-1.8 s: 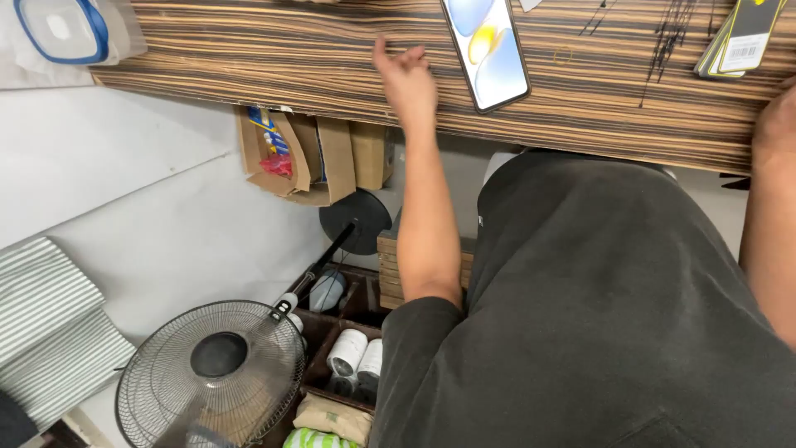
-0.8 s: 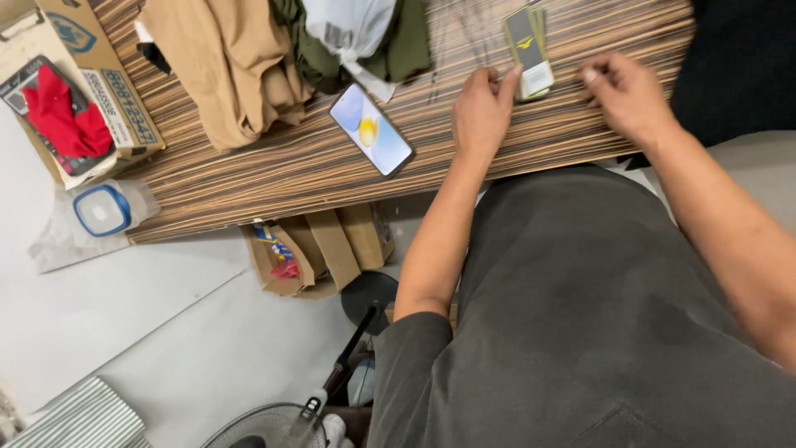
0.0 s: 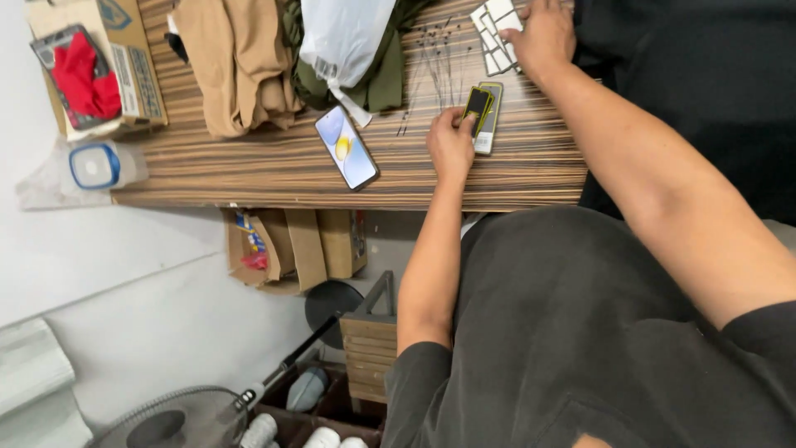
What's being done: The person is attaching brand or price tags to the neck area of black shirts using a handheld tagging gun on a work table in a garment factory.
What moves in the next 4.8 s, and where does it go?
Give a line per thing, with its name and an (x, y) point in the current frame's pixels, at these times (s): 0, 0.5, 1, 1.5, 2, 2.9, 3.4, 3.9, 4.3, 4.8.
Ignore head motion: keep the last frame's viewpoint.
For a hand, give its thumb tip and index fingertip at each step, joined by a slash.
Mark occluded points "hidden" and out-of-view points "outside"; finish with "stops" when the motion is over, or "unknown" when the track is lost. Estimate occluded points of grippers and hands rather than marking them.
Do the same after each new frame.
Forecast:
black and yellow hang tag: (476, 112) (469, 108) (468, 103) (471, 105) (509, 100) (575, 154) (567, 180) (655, 189) (653, 230) (647, 253)
white label card: (505, 22) (516, 36) (531, 23) (522, 29) (528, 119) (585, 106) hidden hidden hidden hidden
thin black tag string: hidden hidden hidden hidden hidden (409, 80) (455, 117) (562, 147) (512, 131) (595, 175)
left hand: (470, 116)/(465, 113) (464, 110)/(461, 113) (460, 105)/(458, 107) (464, 102)/(463, 103) (504, 95)/(501, 98) (400, 65)/(397, 69) (450, 126)/(455, 119) (550, 152)/(556, 147) (529, 148)/(522, 121) (583, 185)/(585, 173)
right hand: (503, 32)/(525, 18) (503, 26)/(535, 21) (538, 5)/(550, 13) (525, 13)/(538, 8) (524, 88)/(527, 92) (568, 139)/(583, 96) (543, 165)/(549, 135) (614, 176)/(632, 133) (630, 212)/(635, 162) (658, 225)/(602, 242)

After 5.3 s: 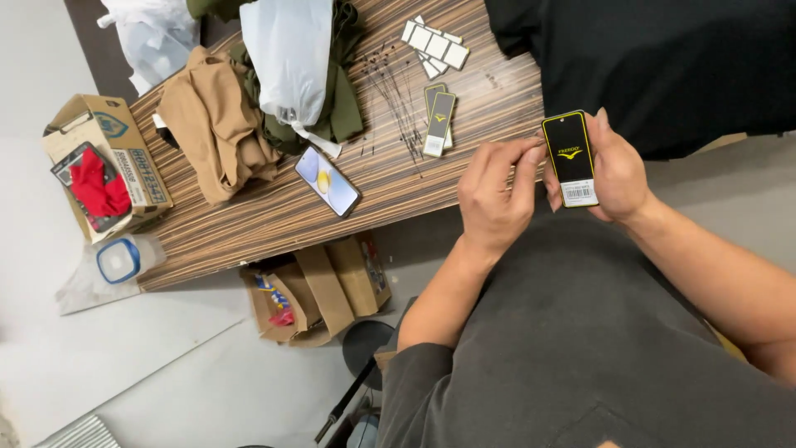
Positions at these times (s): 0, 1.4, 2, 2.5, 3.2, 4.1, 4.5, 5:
black and yellow hang tag: (571, 159) (664, 129) outside outside outside outside outside outside
thin black tag string: (542, 143) (665, 101) outside outside outside outside outside outside
black T-shirt: (659, 56) (659, 56) (659, 56) (659, 56) (659, 56) outside outside outside
left hand: (533, 148)/(534, 139) (657, 110)/(658, 99) outside outside outside outside outside outside
right hand: (601, 116)/(543, 141) (679, 120)/(630, 120) outside outside outside outside outside outside

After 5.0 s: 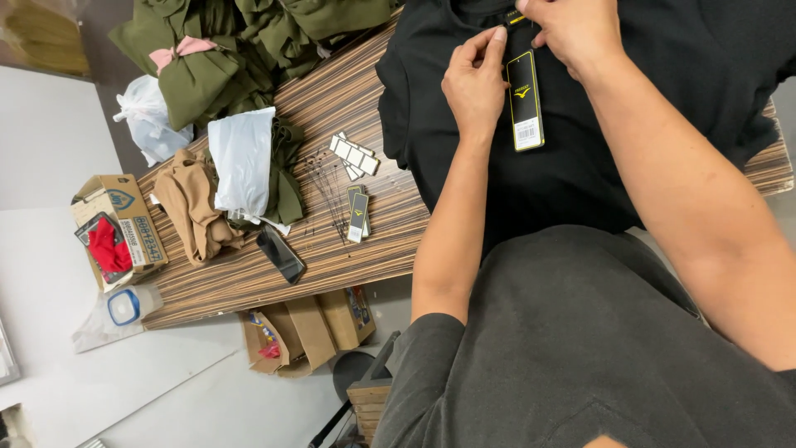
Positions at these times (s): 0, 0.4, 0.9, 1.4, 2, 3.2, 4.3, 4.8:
thin black tag string: (519, 30) (511, 33) (500, 32) (506, 36) (502, 36) (503, 39) (521, 32) (520, 28)
left hand: (500, 33)/(501, 29) (496, 45)/(489, 34) (488, 53)/(488, 44) (488, 58)/(490, 47) (489, 58)/(492, 49) (488, 61)/(491, 52) (509, 39)/(508, 30) (502, 31)/(506, 17)
right hand: (522, 2)/(531, 5) (523, 1)/(540, 14) outside/(552, 25) outside/(560, 25) outside/(556, 31) outside/(559, 31) (529, 3)/(536, 24) outside/(542, 21)

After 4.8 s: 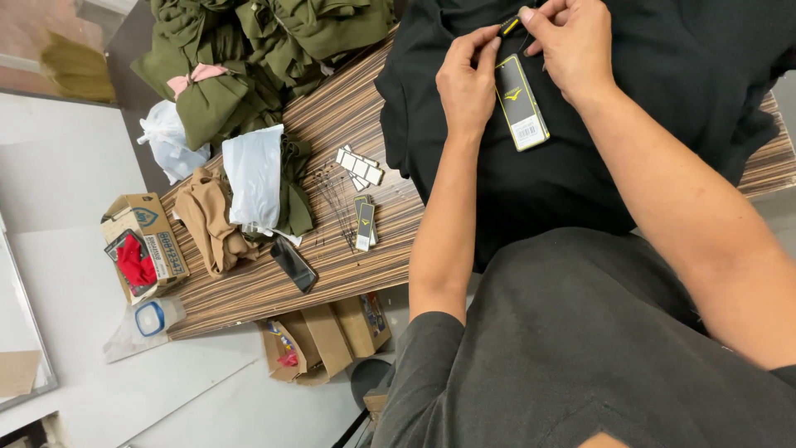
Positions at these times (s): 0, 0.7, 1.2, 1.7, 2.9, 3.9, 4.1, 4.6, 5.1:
thin black tag string: (512, 37) (517, 35) (523, 34) (538, 9) (532, 21) (539, 15) (539, 17) (538, 28) (523, 44)
left hand: (495, 42)/(499, 28) (505, 41)/(507, 31) (511, 39)/(509, 28) (537, 5)/(541, 2) (530, 6)/(527, 7) (527, 15)/(527, 19) (528, 17)/(527, 20) (533, 23)/(526, 23) (426, 112)/(419, 102)
right hand: (522, 9)/(534, 29) (526, 2)/(535, 19) (524, 6)/(538, 20) (536, 9)/(547, 20) (531, 29)/(535, 30) (538, 19)/(535, 21) (540, 18)/(536, 25) (537, 24)/(533, 26) (638, 74)/(659, 45)

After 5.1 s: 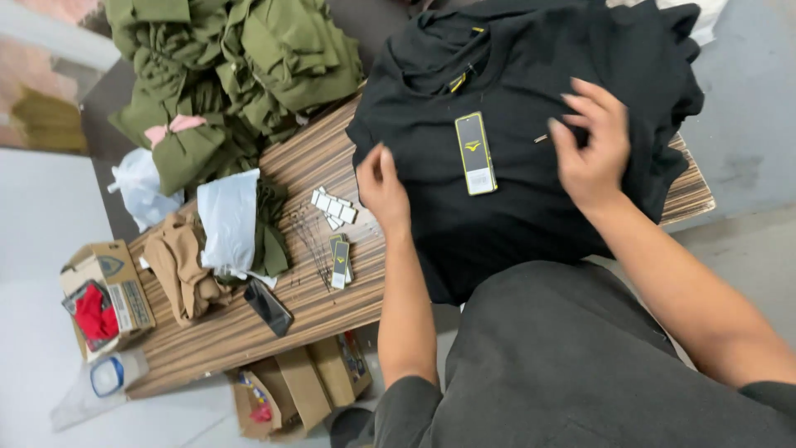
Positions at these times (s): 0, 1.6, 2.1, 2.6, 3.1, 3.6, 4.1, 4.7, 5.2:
black T-shirt: (516, 162) outside outside (770, 127) (738, 159) (738, 159) (755, 144) (789, 132) outside
left hand: (388, 157)/(382, 148) (601, 368)/(594, 366) outside (782, 148)/(779, 138) (646, 318)/(629, 329) (768, 125)/(767, 113) (734, 116)/(730, 112) stops

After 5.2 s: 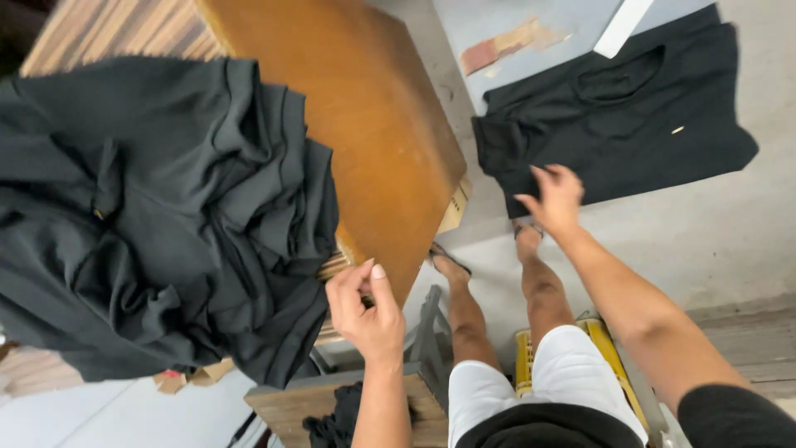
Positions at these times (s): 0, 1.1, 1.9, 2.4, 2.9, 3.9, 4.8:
black T-shirt: (616, 124) (613, 135) (468, 277) (468, 277) (468, 277) hidden hidden
black T-shirt: (155, 212) (155, 212) (191, 200) (246, 221) (230, 255) (221, 200) (221, 200)
black and yellow hang tag: (74, 347) (74, 347) (74, 347) (74, 347) (74, 347) (83, 329) (37, 354)
white label card: (33, 295) (33, 295) (33, 295) (33, 295) (33, 295) (33, 295) (54, 256)
left hand: (374, 268)/(370, 262) (379, 283)/(377, 278) (15, 342)/outside outside (46, 416)/(22, 403) (92, 331)/(82, 324) (46, 352)/(56, 352)
right hand: (517, 195)/(533, 167) (478, 225)/(481, 204) (202, 369)/(184, 354) (400, 308)/(404, 248) (74, 395)/(38, 402) outside (39, 267)/(56, 258)

